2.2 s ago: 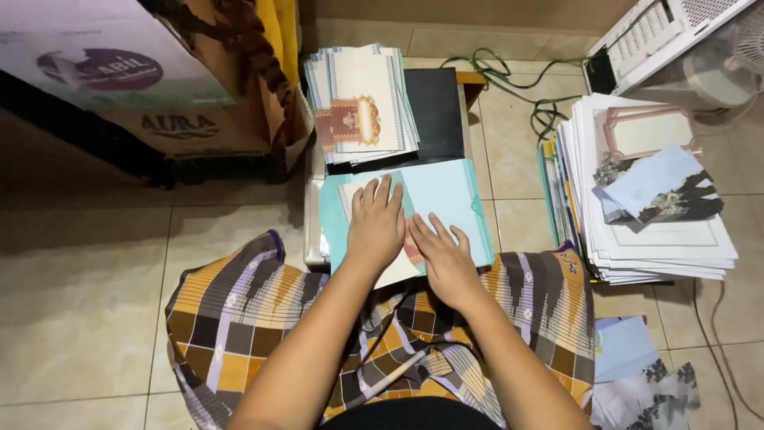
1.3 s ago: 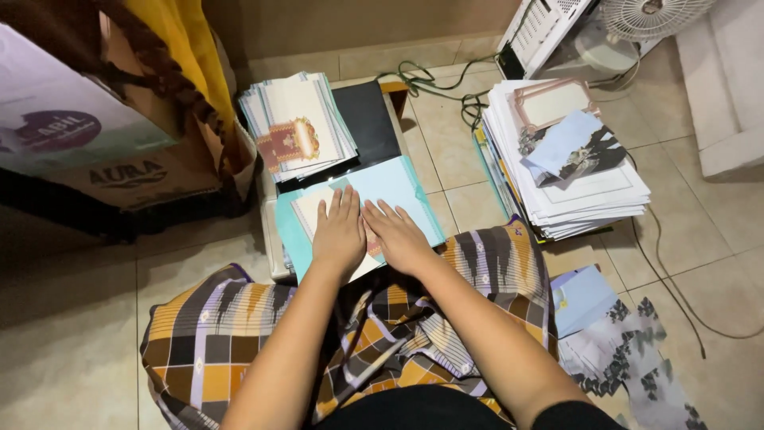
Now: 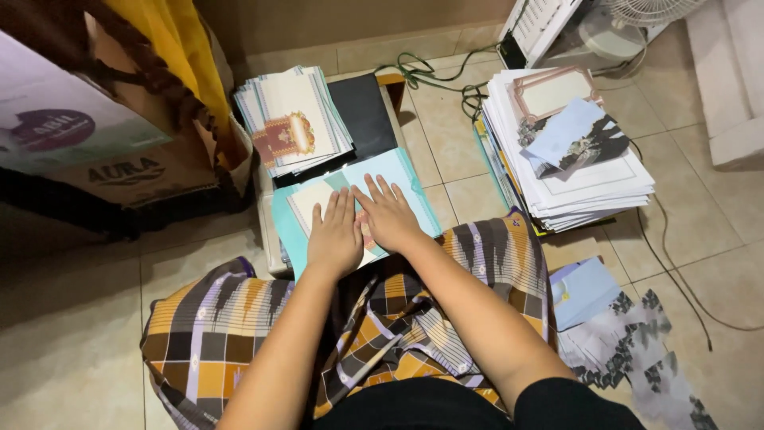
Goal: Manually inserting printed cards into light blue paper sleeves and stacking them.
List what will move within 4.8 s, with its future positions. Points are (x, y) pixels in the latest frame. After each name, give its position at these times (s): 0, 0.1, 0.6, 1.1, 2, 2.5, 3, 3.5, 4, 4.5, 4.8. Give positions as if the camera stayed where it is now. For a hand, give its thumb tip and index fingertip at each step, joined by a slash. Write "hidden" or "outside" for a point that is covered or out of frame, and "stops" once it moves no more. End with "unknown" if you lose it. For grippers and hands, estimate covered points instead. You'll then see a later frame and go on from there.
light blue and cream printed card: (337, 222) (333, 224) (332, 225) (335, 221) (330, 228) (339, 226) (334, 217) (339, 227) (308, 145) (278, 124) (278, 124)
light blue and cream printed card: (364, 203) (364, 203) (364, 203) (364, 203) (364, 203) (364, 203) (364, 203) (364, 203) (364, 203) (352, 213) (347, 210)
left hand: (357, 222)/(350, 195) (352, 216)/(346, 191) (351, 225)/(344, 199) (340, 215)/(339, 193) (338, 215)/(341, 188) (346, 209)/(340, 186) (349, 214)/(338, 189) (375, 240)/(368, 215) (293, 188)/(290, 151) (368, 208)/(371, 198) (370, 213)/(372, 215)
right hand: (370, 211)/(354, 188) (368, 213)/(352, 189) (362, 206)/(347, 184) (359, 252)/(369, 217) (362, 237)/(352, 218) (374, 220)/(351, 195) (351, 189)/(331, 166) (396, 220)/(377, 210) (403, 210)/(421, 186) (408, 212)/(421, 195) (410, 221)/(412, 194)

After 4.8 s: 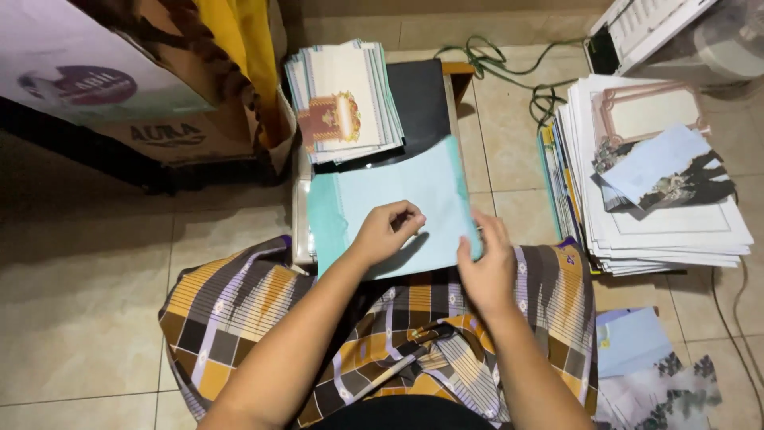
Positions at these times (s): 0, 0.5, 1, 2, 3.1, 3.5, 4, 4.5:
light blue and cream printed card: (396, 213) (409, 217) (392, 220) (382, 235) (380, 224) (377, 227) (379, 226) (386, 233)
left hand: (421, 221)/(421, 223) (412, 210)/(416, 207) (396, 215)/(388, 169) (395, 208)/(406, 178) (399, 212)/(401, 182) (401, 238)/(402, 208) (394, 233)/(396, 203) (388, 232)/(390, 219)
right hand: (463, 241)/(472, 213) (449, 256)/(456, 220) (433, 240)/(422, 212) (426, 253)/(411, 223) (415, 218)/(412, 188) (418, 226)/(411, 197) (417, 263)/(439, 232) (432, 241)/(471, 198)

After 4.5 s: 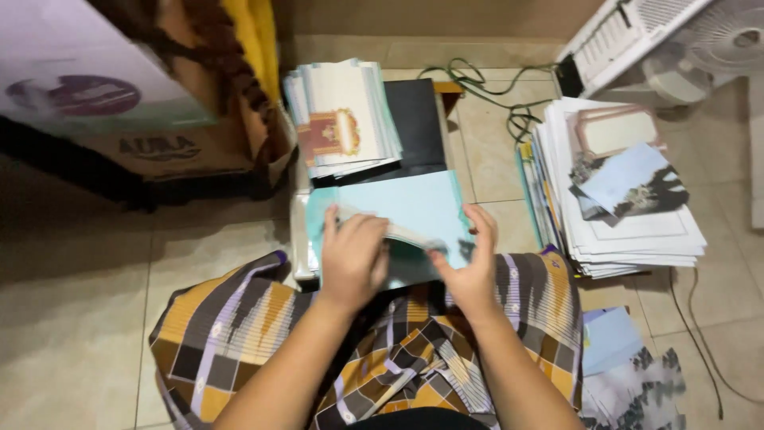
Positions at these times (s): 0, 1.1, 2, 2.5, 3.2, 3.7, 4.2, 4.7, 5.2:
light blue and cream printed card: (384, 239) (376, 231) (375, 228) (373, 230) (370, 228) (375, 227) (385, 230) (379, 231) (377, 234)
left hand: (385, 238)/(388, 225) (379, 221)/(370, 183) (398, 211)/(393, 183) (400, 218)/(399, 190) (397, 209)/(393, 182) (377, 221)/(379, 195) (379, 216)/(386, 192) (391, 214)/(396, 216) (392, 215)/(394, 191)
right hand: (427, 246)/(465, 204) (423, 241)/(428, 213) (421, 248)/(412, 219) (418, 240)/(410, 210) (420, 256)/(410, 228) (422, 231)/(409, 207) (428, 249)/(429, 211) (432, 216)/(410, 212) (413, 238)/(398, 213)

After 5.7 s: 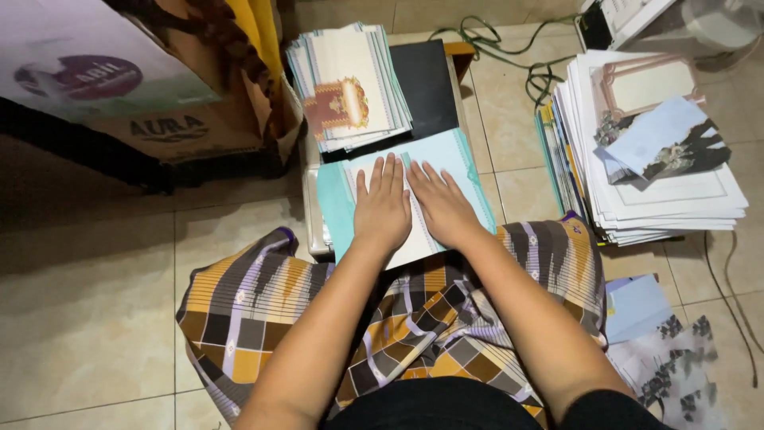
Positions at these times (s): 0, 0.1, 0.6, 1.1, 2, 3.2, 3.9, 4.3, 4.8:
light blue and cream printed card: (392, 213) (390, 214) (396, 200) (408, 194) (363, 85) stops
light blue and cream printed card: (427, 186) (427, 186) (427, 186) (427, 186) (397, 199) (395, 207) stops
left hand: (406, 192)/(398, 163) (406, 192)/(398, 165) (442, 242)/(410, 194) (438, 230)/(434, 198) (436, 257)/(426, 202) (391, 207)/(398, 191) (413, 200)/(416, 172) (413, 195)/(411, 167) (409, 195)/(405, 167)
right hand: (422, 197)/(406, 170) (433, 223)/(415, 196) (417, 187)/(399, 158) (438, 196)/(433, 187) (420, 176)/(431, 153) (417, 221)/(411, 187) (427, 190)/(419, 163) (433, 218)/(424, 190) (435, 236)/(428, 207)

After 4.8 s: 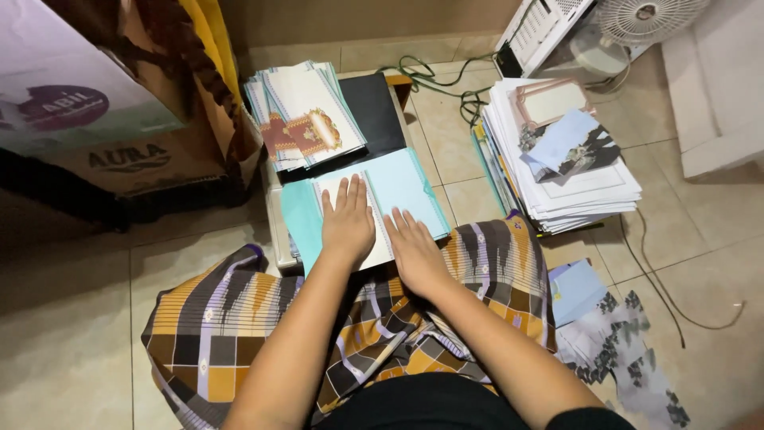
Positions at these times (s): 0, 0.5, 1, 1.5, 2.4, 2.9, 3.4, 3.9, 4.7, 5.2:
light blue and cream printed card: (355, 221) (359, 219) (364, 206) (345, 221) (346, 226) (352, 222) (346, 225) (355, 217) (341, 229) (350, 221)
left hand: (367, 208)/(361, 184) (376, 213)/(387, 184) (325, 183)/(320, 172) (354, 211)/(353, 182) (360, 201)/(352, 177) (361, 218)/(354, 192) (339, 215)/(342, 200) (365, 207)/(373, 212) (356, 211)/(354, 198) (359, 220)/(350, 191)
right hand: (395, 242)/(386, 218) (402, 248)/(401, 225) (401, 213)/(415, 185) (381, 233)/(373, 224) (383, 234)/(372, 206) (373, 201)/(358, 178) (360, 261)/(377, 217) (398, 244)/(392, 201) (381, 232)/(359, 204) (365, 197)/(347, 175)

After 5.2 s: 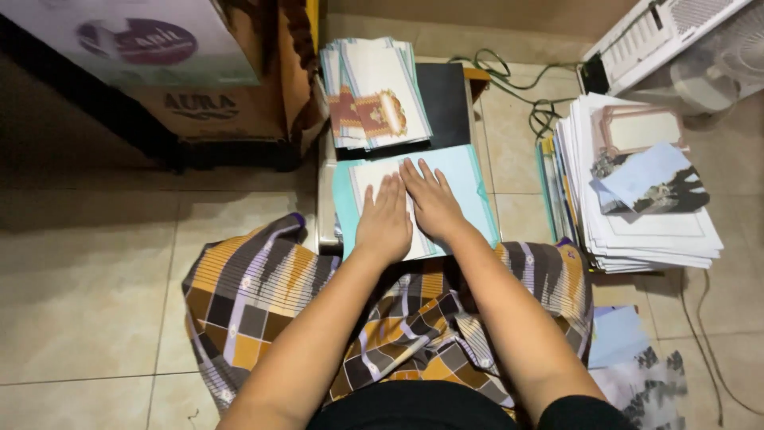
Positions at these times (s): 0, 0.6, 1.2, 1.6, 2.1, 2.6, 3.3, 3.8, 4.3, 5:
light blue and cream printed card: (394, 213) (395, 208) (393, 208) (470, 80) (374, 99) stops
light blue and cream printed card: (442, 198) (442, 198) (442, 198) (442, 198) (409, 206) (414, 208) (420, 205) (397, 212) (396, 213) (398, 207)
left hand: (405, 213)/(401, 183) (409, 265)/(403, 199) (424, 257)/(417, 206) (411, 216)/(414, 218) (421, 234)/(419, 222) (423, 223)/(422, 220) (417, 201)/(411, 194) (417, 208)/(425, 187) (412, 198)/(419, 172) (409, 202)/(413, 177)
right hand: (415, 192)/(401, 167) (415, 186)/(401, 161) (423, 232)/(436, 210) (457, 151)/(463, 126) (416, 183)/(417, 163) (473, 230)/(491, 211) (449, 264)/(475, 219) (427, 248)/(417, 225) (434, 253)/(421, 223) (437, 253)/(428, 227)

